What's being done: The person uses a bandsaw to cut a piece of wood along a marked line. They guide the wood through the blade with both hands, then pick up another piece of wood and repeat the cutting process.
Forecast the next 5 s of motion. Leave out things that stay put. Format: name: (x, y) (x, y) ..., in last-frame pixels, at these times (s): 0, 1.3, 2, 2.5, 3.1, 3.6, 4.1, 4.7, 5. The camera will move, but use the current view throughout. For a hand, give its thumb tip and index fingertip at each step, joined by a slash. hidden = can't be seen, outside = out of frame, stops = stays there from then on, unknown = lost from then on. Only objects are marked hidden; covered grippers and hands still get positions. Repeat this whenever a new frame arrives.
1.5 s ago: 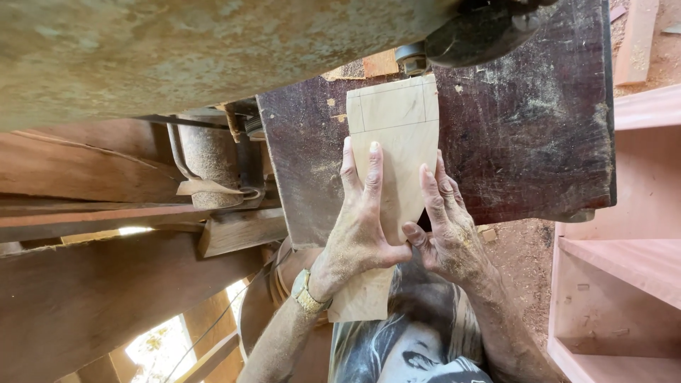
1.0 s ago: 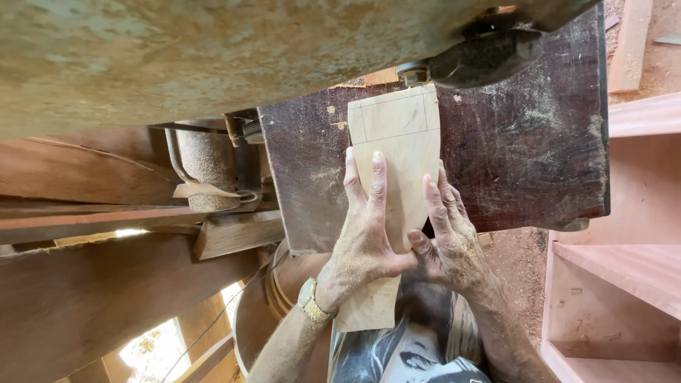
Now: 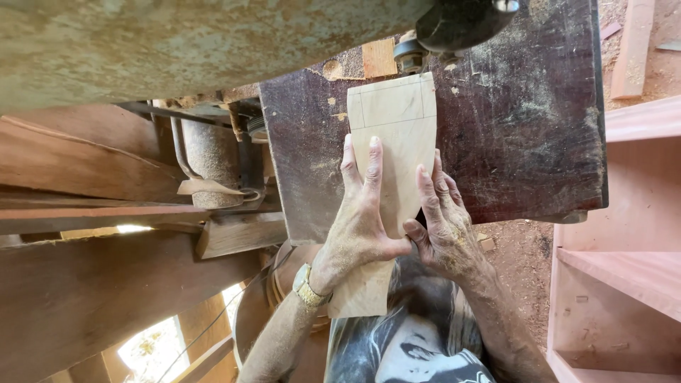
left hand: (409, 243)/(368, 137) (409, 233)/(366, 130) (428, 230)/(375, 136) (425, 233)/(373, 138) (421, 233)/(374, 130) stops
right hand: (402, 224)/(426, 167) (402, 213)/(426, 157) (422, 213)/(439, 161) (420, 211)/(437, 160) (416, 210)/(436, 158) (411, 213)/(433, 159) (410, 212)/(433, 157) stops

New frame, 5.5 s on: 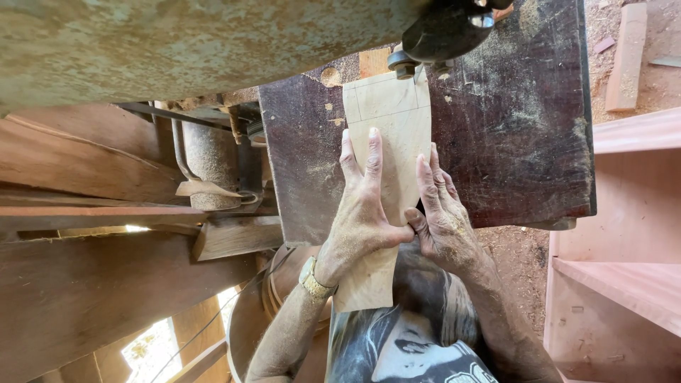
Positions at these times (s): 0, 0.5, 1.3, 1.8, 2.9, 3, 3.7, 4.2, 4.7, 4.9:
curved pale wooden board: (393, 183) (394, 180) (393, 180) (392, 179) (395, 178) (396, 177) (395, 173) stops
left hand: (414, 231)/(366, 128) (412, 230)/(367, 124) (413, 223)/(363, 124) (418, 225)/(363, 122) (419, 217)/(365, 118) (418, 217)/(366, 117) (418, 213)/(366, 114) (421, 212)/(367, 112) (417, 208)/(366, 109) (417, 207)/(366, 108)
right hand: (402, 212)/(426, 157) (403, 210)/(426, 155) (404, 208)/(425, 153) (412, 206)/(439, 160) (419, 196)/(437, 154) (419, 195)/(438, 153) (419, 193)/(438, 152) (421, 190)/(439, 148) stops

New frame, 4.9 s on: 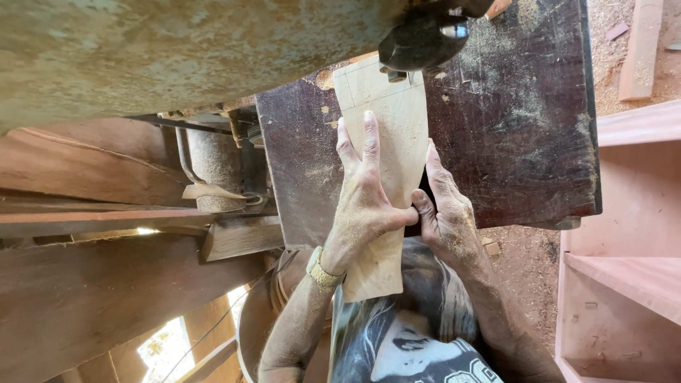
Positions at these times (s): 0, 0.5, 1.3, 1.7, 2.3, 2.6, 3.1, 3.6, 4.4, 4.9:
curved pale wooden board: (390, 171) (392, 170) (409, 235) (446, 210) (433, 203) (431, 199) stops
left hand: (414, 210)/(359, 112) (415, 209)/(358, 110) (428, 277)/(384, 186) (455, 279)/(426, 196) (422, 329)/(404, 279) (381, 321)/(399, 256) (393, 322)/(398, 250) (393, 322)/(397, 252) (386, 316)/(393, 254) (380, 311)/(393, 254)
right hand: (416, 188)/(433, 146) (415, 187)/(433, 145) (426, 262)/(448, 217) (446, 231)/(487, 185) (401, 209)/(471, 147) (401, 210)/(467, 143) (400, 205)/(466, 138) (402, 203)/(469, 137) (397, 203)/(466, 140) (396, 203)/(468, 142)

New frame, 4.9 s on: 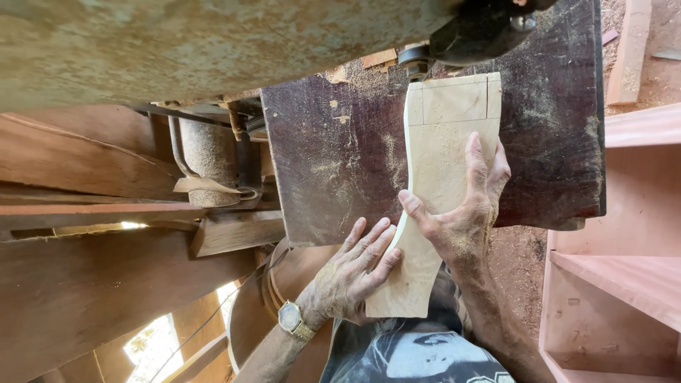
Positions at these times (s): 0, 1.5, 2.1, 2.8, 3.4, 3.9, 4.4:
left hand: (384, 306)/(399, 249) (385, 306)/(407, 241) (398, 311)/(411, 241) (386, 312)/(408, 243) (371, 311)/(403, 247) (373, 310)/(406, 242) (377, 304)/(405, 237)

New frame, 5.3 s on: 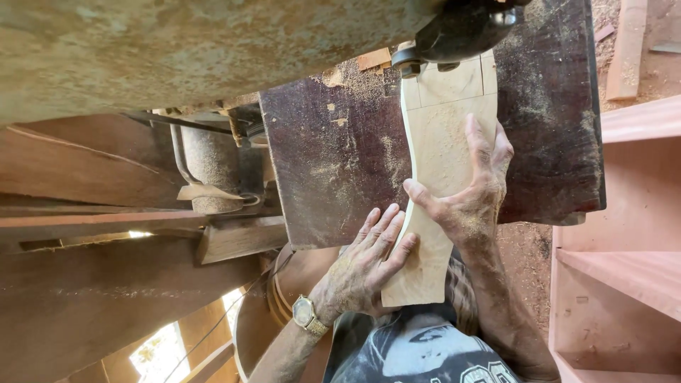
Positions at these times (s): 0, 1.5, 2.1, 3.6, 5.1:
curved pale wooden board: (443, 173) (439, 167) (440, 164) stops
left hand: (389, 304)/(414, 234) (384, 301)/(411, 227) (376, 297)/(409, 224) (380, 292)/(407, 219) (401, 287)/(408, 219)
right hand: (409, 187)/(475, 117) (406, 178)/(474, 109) (404, 175)/(473, 107) (403, 168)/(474, 98) (405, 168)/(478, 95)

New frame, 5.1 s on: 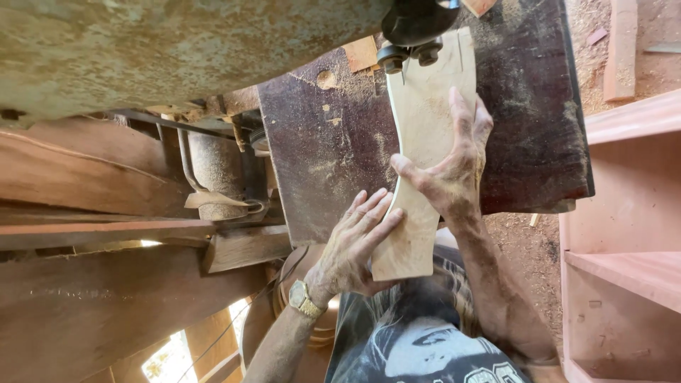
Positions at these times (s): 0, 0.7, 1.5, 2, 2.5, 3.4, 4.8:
curved pale wooden board: (428, 152) (481, 228) (497, 155) (497, 145) (496, 142) (495, 142) (495, 136)
left hand: (397, 279)/(400, 210) (414, 242)/(388, 199) (403, 187)/(390, 150) (403, 177)/(387, 143) (403, 174)/(387, 140) (403, 173)/(387, 140) (399, 168)/(384, 136)
right hand: (396, 162)/(461, 89) (464, 250)/(486, 155) (447, 180)/(484, 113) (439, 180)/(474, 103) (438, 177)/(474, 99) (444, 177)/(475, 98) (445, 173)/(475, 95)

